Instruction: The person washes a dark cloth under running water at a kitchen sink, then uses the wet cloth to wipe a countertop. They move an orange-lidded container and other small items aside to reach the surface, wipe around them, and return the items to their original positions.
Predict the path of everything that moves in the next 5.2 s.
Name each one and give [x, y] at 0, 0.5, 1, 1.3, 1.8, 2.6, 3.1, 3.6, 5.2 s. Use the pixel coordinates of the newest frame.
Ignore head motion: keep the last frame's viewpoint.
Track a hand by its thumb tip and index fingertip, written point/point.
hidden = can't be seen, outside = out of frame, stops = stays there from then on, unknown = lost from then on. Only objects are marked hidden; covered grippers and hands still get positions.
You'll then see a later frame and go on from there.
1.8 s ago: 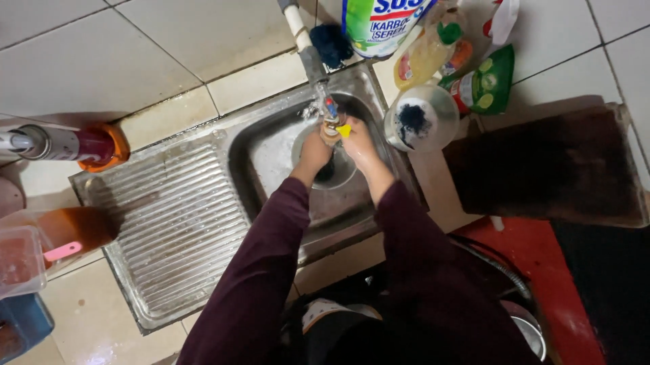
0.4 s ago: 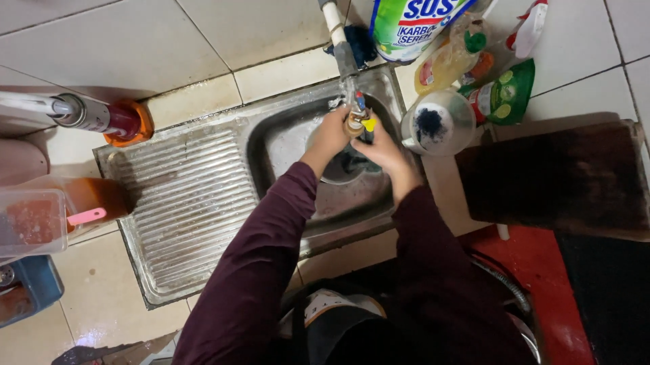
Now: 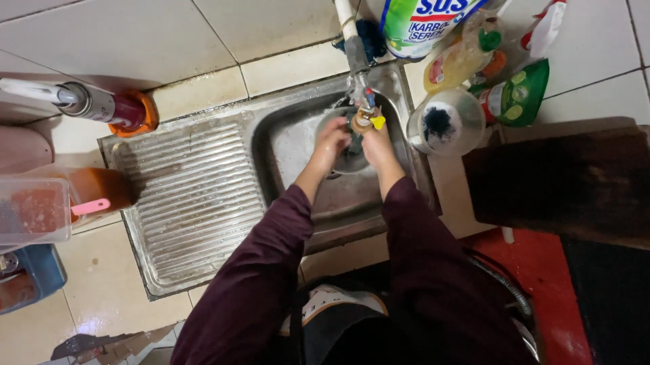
dark gray-green cloth: [351, 145] [359, 168] [346, 157] [345, 150] [352, 148] [348, 143] [341, 141] [353, 145] [344, 130]
left hand: [346, 133]/[350, 124] [352, 132]/[358, 140] [357, 132]/[354, 144] [347, 132]/[362, 138] [366, 153]/[354, 150] [352, 114]/[360, 130] [340, 126]/[354, 146] [372, 151]/[363, 150] [364, 145]/[349, 135]
right hand: [352, 117]/[362, 104] [365, 167]/[358, 158] [374, 117]/[363, 113] [359, 135]/[350, 132] [358, 88]/[356, 94] [368, 118]/[377, 107] [348, 103]/[341, 128] [344, 90]/[338, 111] [363, 96]/[365, 92]

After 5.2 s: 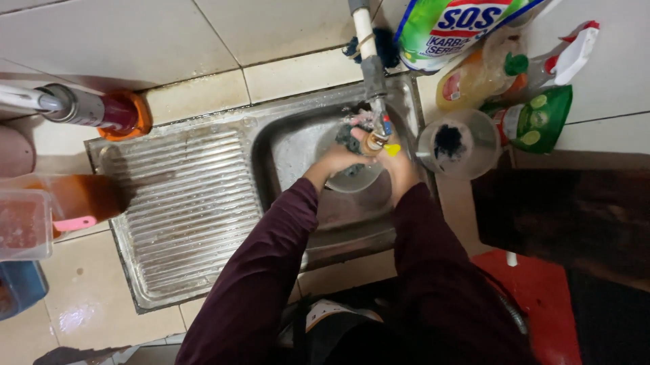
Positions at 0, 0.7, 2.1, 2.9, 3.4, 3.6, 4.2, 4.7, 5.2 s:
dark gray-green cloth: [350, 144] [353, 155] [273, 177] [250, 287] [245, 220] [227, 223] [176, 293] outside outside
left hand: [372, 163]/[355, 150] [360, 131]/[370, 143] [274, 190]/[282, 182] [249, 291]/[266, 303] [280, 233]/[276, 204] [259, 229]/[241, 203] [175, 334]/[179, 310] outside outside
right hand: [372, 109]/[374, 104] [384, 113]/[375, 111] [214, 128]/[228, 133] [264, 284]/[253, 253] [194, 193]/[239, 209] [172, 214]/[207, 219] [174, 273]/[174, 258] outside outside

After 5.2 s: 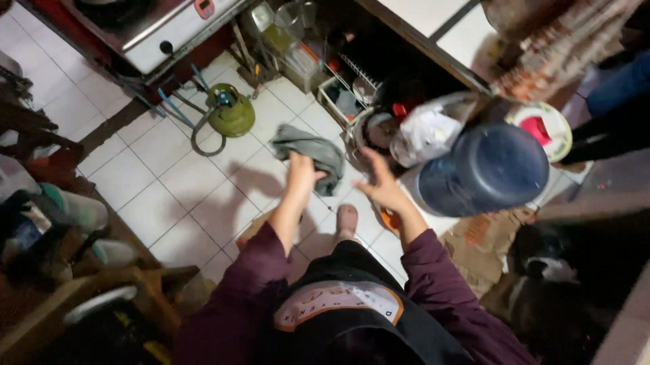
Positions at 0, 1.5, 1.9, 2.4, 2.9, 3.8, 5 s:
dark gray-green cloth: [313, 155] outside outside outside outside outside outside
left hand: [309, 147]/[305, 140] outside outside outside outside outside outside
right hand: [357, 183]/[367, 148] outside outside [427, 7]/outside [433, 38]/[452, 18] outside [446, 48]/[465, 29]

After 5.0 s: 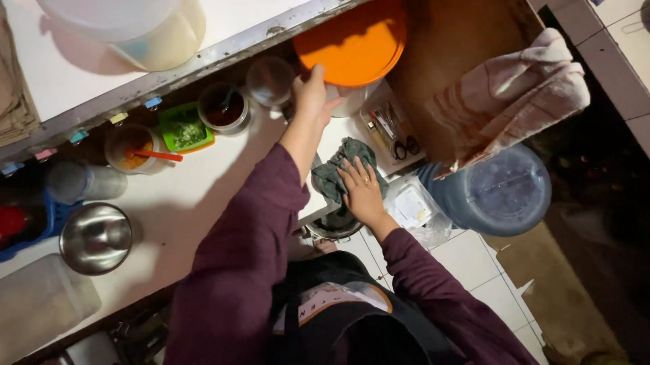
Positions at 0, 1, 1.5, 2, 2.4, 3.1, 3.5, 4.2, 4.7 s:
dark gray-green cloth: [345, 174] [345, 177] [339, 184] [339, 184] [339, 184] [343, 100] [336, 106] [337, 106] [332, 112]
large orange-lidded container: [348, 56] [335, 62] [334, 63] [315, 100] [248, 170] [256, 170] [251, 165] [244, 164] [250, 171]
left hand: [320, 69]/[316, 68] [302, 67]/[296, 70] [305, 66]/[298, 71] [291, 94]/[264, 78] [229, 168]/[200, 152] [231, 178]/[199, 160] [222, 174]/[200, 156] [212, 175]/[195, 148] [214, 179]/[195, 159]
right hand: [347, 194]/[338, 168] [341, 192]/[335, 165] [355, 134]/[367, 109] [363, 123]/[375, 92] [301, 186]/[304, 150] [320, 73]/[320, 67] [311, 87]/[313, 80] [306, 95]/[310, 89] [297, 107]/[305, 95]

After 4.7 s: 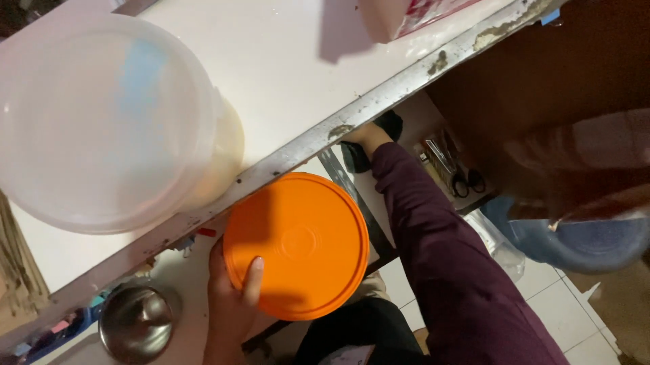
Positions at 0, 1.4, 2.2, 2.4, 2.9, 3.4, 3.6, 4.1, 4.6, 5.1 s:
dark gray-green cloth: [371, 140] [390, 205] [391, 190] [383, 145] [373, 138] [410, 226] [407, 228] [416, 236] [453, 222] [441, 140]
large orange-lidded container: [296, 246] [287, 243] [293, 245] [292, 245] [292, 237] [337, 213] [364, 165] [387, 98] stops
clear tray holding scissors and small tools: [451, 167] [451, 167] [451, 167] [451, 167] [451, 167] [451, 167] [451, 167] [451, 167] [423, 182] [375, 221]
left hand: [255, 260]/[230, 233] [250, 241]/[223, 220] [252, 245]/[223, 224] [254, 248]/[224, 224] [257, 260]/[272, 232] [305, 240]/[296, 217] [334, 190]/[312, 175] [406, 146]/[382, 150] [395, 182]/[389, 174] [349, 226]/[346, 217]
right hand: [329, 137]/[334, 119] [413, 165]/[414, 165] [374, 211]/[367, 186] [352, 149]/[354, 123] [348, 154]/[351, 138] [387, 242]/[391, 240] [389, 243]/[393, 241] [388, 245]/[391, 241] [418, 240]/[410, 218] [407, 132]/[413, 103]

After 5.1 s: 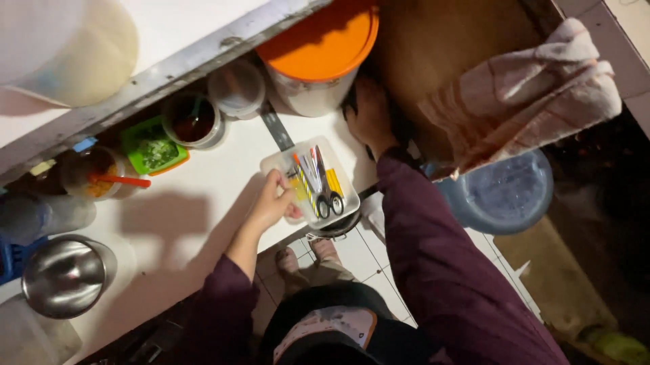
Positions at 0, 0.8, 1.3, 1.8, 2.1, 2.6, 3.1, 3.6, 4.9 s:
dark gray-green cloth: [376, 114] [374, 144] [383, 123] [263, 181] [284, 193] [310, 173] [319, 149] [305, 192] [249, 159]
small translucent lidded tub: [237, 88] [237, 88] [237, 88] [237, 88] [237, 88] [231, 94] [245, 150] [253, 130] [266, 113]
clear tray holding scissors and small tools: [311, 184] [266, 222] [290, 225] [344, 172] [371, 149] stops
tub of dark sauce with teal spoon: [193, 119] [193, 119] [193, 119] [193, 119] [193, 119] [193, 119] [193, 119] [193, 119] [183, 245]
left hand: [290, 191]/[287, 183] [230, 231]/[226, 228] [252, 235]/[249, 230] [313, 180]/[308, 173] [362, 151]/[354, 145] [239, 99]/[241, 117] [254, 169]/[248, 167] [257, 149]/[252, 150] [199, 256]/[189, 257]
right hand: [349, 107]/[353, 78] [341, 147]/[340, 123] [360, 125]/[363, 103] [278, 216]/[281, 217] [278, 225]/[268, 203] [287, 183]/[278, 159] [270, 150]/[266, 129] [267, 206]/[257, 191] [223, 162]/[209, 139]

